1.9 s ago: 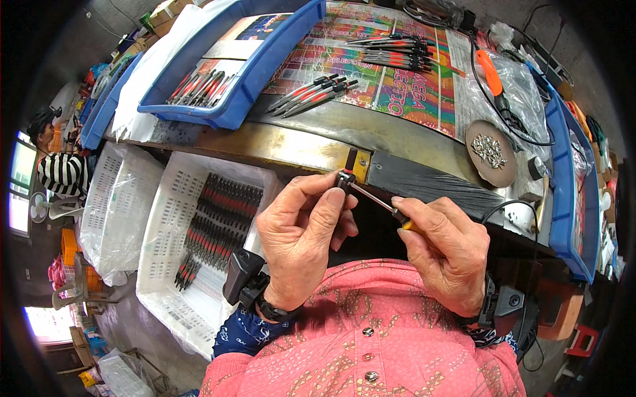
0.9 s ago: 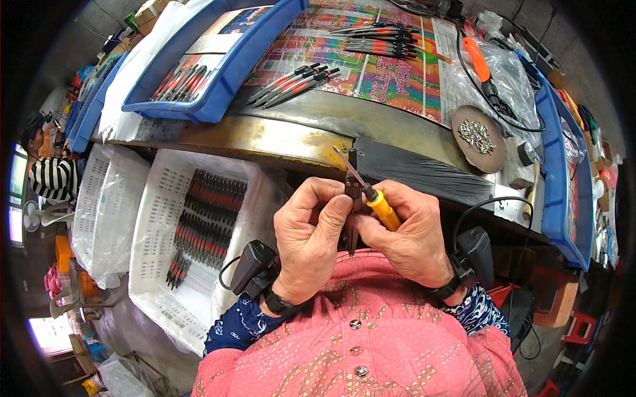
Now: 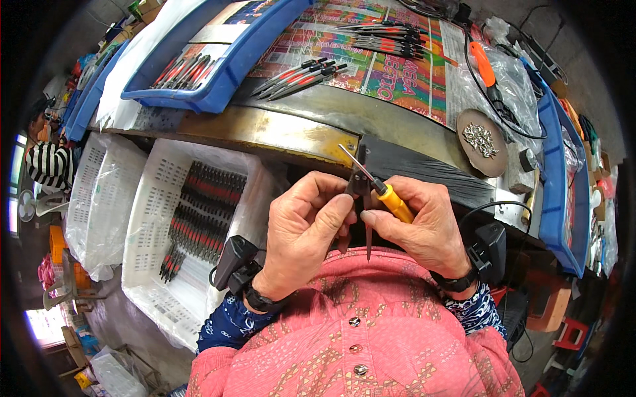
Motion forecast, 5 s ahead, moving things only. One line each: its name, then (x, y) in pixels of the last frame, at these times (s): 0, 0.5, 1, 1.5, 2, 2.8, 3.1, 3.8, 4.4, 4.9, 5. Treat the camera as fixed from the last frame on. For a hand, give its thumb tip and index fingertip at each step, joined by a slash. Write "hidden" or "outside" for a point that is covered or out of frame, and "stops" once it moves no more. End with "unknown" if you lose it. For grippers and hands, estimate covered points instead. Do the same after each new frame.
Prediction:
black and red drawing compass: (358, 198) (356, 196) (345, 186) (349, 199) (348, 198) (348, 201) (349, 204) (363, 215) (360, 211) (347, 214) (346, 211)
yellow-handled screwdriver: (382, 189) (419, 128) (419, 122) stops
left hand: (348, 196)/(352, 191) (342, 192)/(348, 192) (333, 185)/(339, 182) (337, 198)/(342, 196) (335, 202)/(339, 198) (335, 208)/(343, 192) (334, 222)/(361, 195) (351, 229)/(367, 198) (366, 207)/(371, 202) (351, 194)/(354, 206) (348, 192)/(353, 203)
right hand: (366, 214)/(377, 211) (420, 143)/(428, 129) (358, 214)/(366, 199) (360, 217)/(360, 225) (364, 217)/(362, 226) (367, 218)/(366, 226) (365, 223)/(365, 231) (378, 168)/(363, 174) (370, 173)/(368, 183) (384, 171)/(380, 165) (412, 145)/(417, 137)

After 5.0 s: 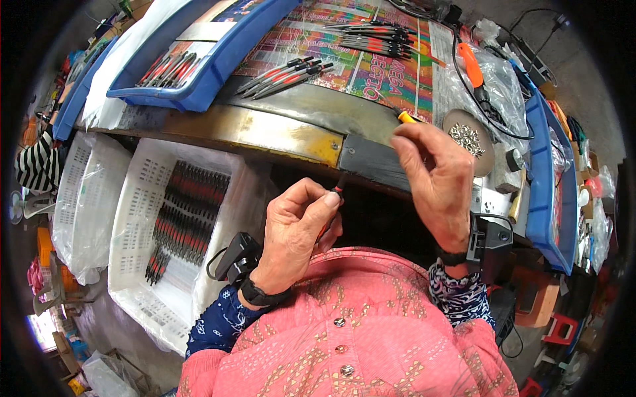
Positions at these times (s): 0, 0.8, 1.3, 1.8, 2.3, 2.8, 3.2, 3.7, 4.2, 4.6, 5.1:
black and red drawing compass: (330, 211) (306, 201) (295, 197) (301, 199) (301, 198) (305, 194) (308, 192) (308, 193) (309, 190) (315, 199) (308, 210)
yellow-handled screwdriver: (406, 118) (386, 152) (357, 208) (360, 212) (362, 214) (363, 212) (366, 210) (364, 212) (372, 217) (379, 220) (369, 218)
left hand: (332, 193)/(337, 204) (309, 190)/(313, 177) (303, 194)/(299, 175) (311, 200)/(306, 178) (308, 201)/(302, 182) (310, 198)/(309, 179) (311, 186)/(312, 171) (310, 197)/(313, 179) (312, 191)/(315, 173) (318, 199)/(317, 183) (308, 195)/(314, 186)
right hand: (397, 145)/(402, 137) (389, 162)/(385, 140) (369, 225)/(359, 187) (375, 227)/(363, 190) (377, 230)/(365, 194) (365, 227)/(359, 194) (369, 218)/(353, 213) (364, 226)/(365, 208) (372, 210)/(360, 224) (376, 242)/(374, 212) (367, 234)/(367, 204)

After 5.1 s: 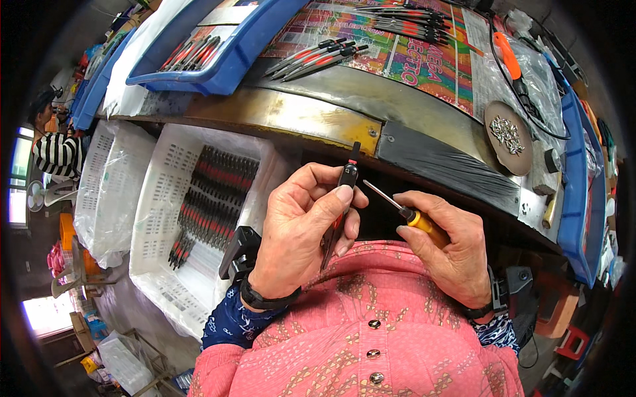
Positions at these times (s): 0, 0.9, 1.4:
black and red drawing compass: (342, 201) (331, 212) (330, 211)
yellow-handled screwdriver: (408, 214) (395, 205) (391, 210)
left hand: (343, 186)/(350, 175) (334, 197)/(340, 188) (334, 198)/(337, 186)
right hand: (404, 230)/(405, 198) (396, 221)/(395, 195) (393, 224)/(392, 200)

